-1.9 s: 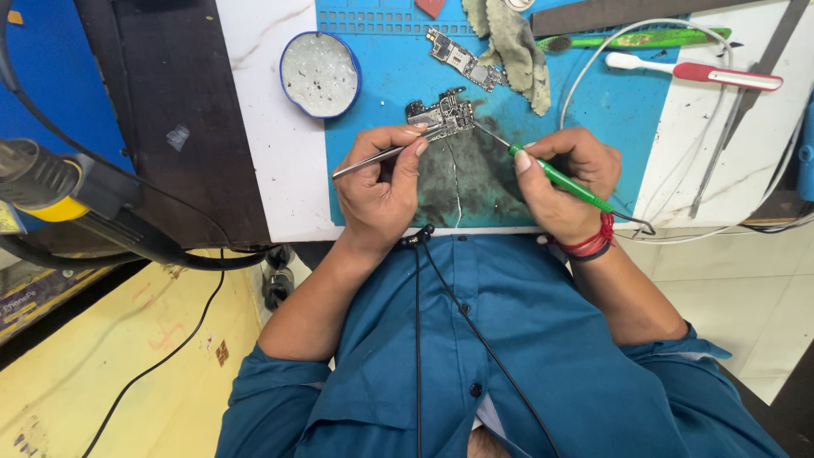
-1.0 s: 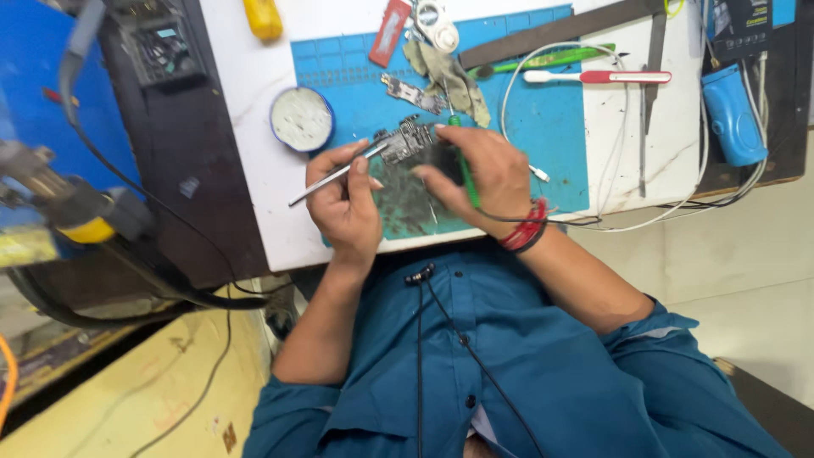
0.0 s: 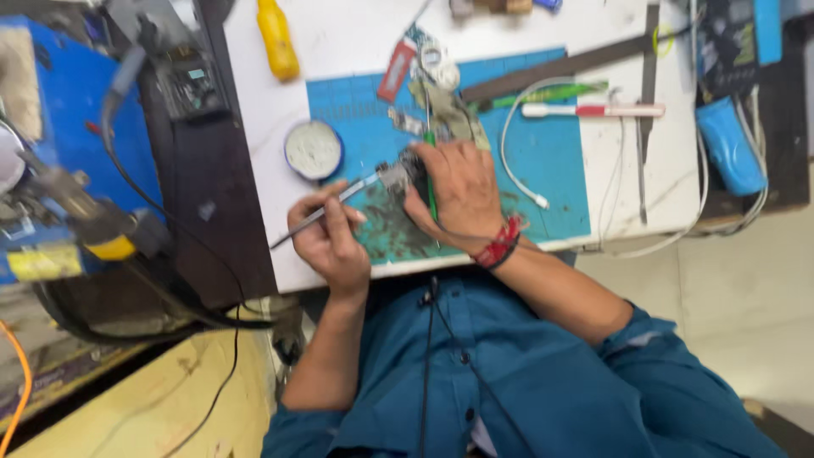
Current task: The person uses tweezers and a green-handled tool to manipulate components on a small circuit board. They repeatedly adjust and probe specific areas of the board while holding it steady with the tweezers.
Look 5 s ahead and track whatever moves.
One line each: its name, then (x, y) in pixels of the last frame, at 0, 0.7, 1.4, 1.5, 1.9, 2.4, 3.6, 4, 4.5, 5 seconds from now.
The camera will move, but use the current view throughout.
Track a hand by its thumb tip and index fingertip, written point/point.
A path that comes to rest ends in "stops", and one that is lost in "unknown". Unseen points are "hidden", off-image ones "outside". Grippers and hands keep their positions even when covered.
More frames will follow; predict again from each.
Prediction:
metal tweezers: (323, 211) (332, 237) (348, 194) stops
green-handled soldering iron: (430, 165) (430, 178) (494, 202) (487, 200) (480, 197) stops
small black circuit board: (401, 174) (415, 190) (402, 177) stops
left hand: (332, 201)/(324, 197) (355, 223)/(342, 211) (374, 183)/(371, 179) (379, 181)/(375, 176) stops
right hand: (406, 190)/(411, 140) (411, 212)/(412, 159) (468, 192)/(477, 182) (462, 192)/(470, 185) (454, 187)/(461, 182) stops

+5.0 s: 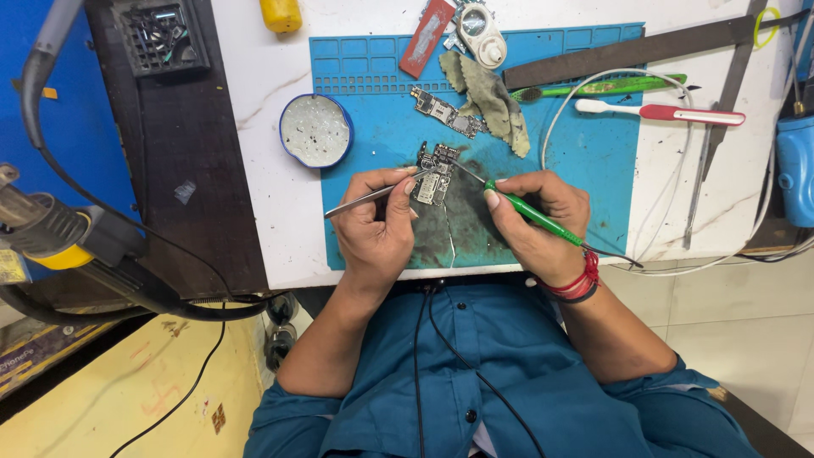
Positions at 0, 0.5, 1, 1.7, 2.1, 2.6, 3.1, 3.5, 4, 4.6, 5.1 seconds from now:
metal tweezers: (375, 195) (376, 193) (377, 193) (367, 197) (361, 219) (365, 222) (362, 198) stops
green-handled soldering iron: (520, 206) (520, 206) (521, 207) (525, 203) (519, 201) (494, 197) (514, 193) (517, 212) (506, 216) stops
small black circuit board: (434, 174) (436, 173) (436, 173) (437, 172) (440, 178) (447, 183) stops
left hand: (409, 180)/(404, 175) (410, 180)/(406, 174) (410, 180)/(406, 175) (400, 186)/(392, 178) (388, 206)/(379, 201) (396, 207)/(384, 201) (393, 188)/(386, 184) stops
right hand: (493, 196)/(501, 188) (493, 195)/(503, 188) (494, 196)/(502, 189) (501, 193)/(507, 185) (486, 201)/(492, 174) (459, 218)/(471, 170) (501, 201)/(506, 171) (495, 201)/(505, 195) (482, 205)/(493, 204) stops

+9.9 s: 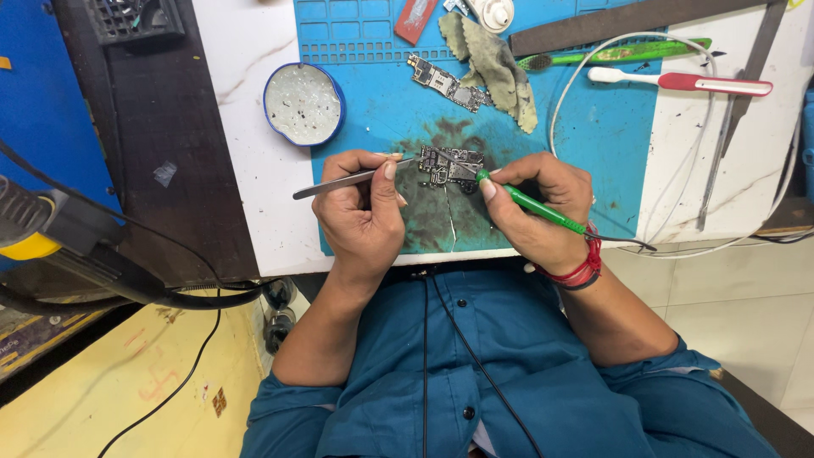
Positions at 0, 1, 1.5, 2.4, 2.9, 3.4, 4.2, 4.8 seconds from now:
metal tweezers: (357, 178) (359, 179) (360, 178) (355, 182) (345, 228) (350, 174) (360, 175) (380, 176)
green-handled soldering iron: (513, 193) (507, 203) (503, 201) (504, 184) (490, 194) (478, 173) (534, 177) (522, 217)
small black circuit board: (450, 167) (449, 166) (449, 165) (450, 167) (446, 165) (438, 165) (433, 166) (439, 159)
left hand: (391, 162)/(383, 160) (393, 166)/(384, 160) (395, 164)/(384, 160) (390, 167)/(381, 161) (376, 208)/(361, 195) (373, 167)/(362, 155) (393, 164)/(385, 155) (415, 161)/(411, 159)
right hand: (489, 183)/(499, 179) (485, 190)/(496, 189) (480, 190)/(492, 186) (478, 193)/(481, 150) (452, 206)/(466, 166) (451, 197)/(456, 146) (514, 180)/(518, 139) (504, 203)/(517, 203)

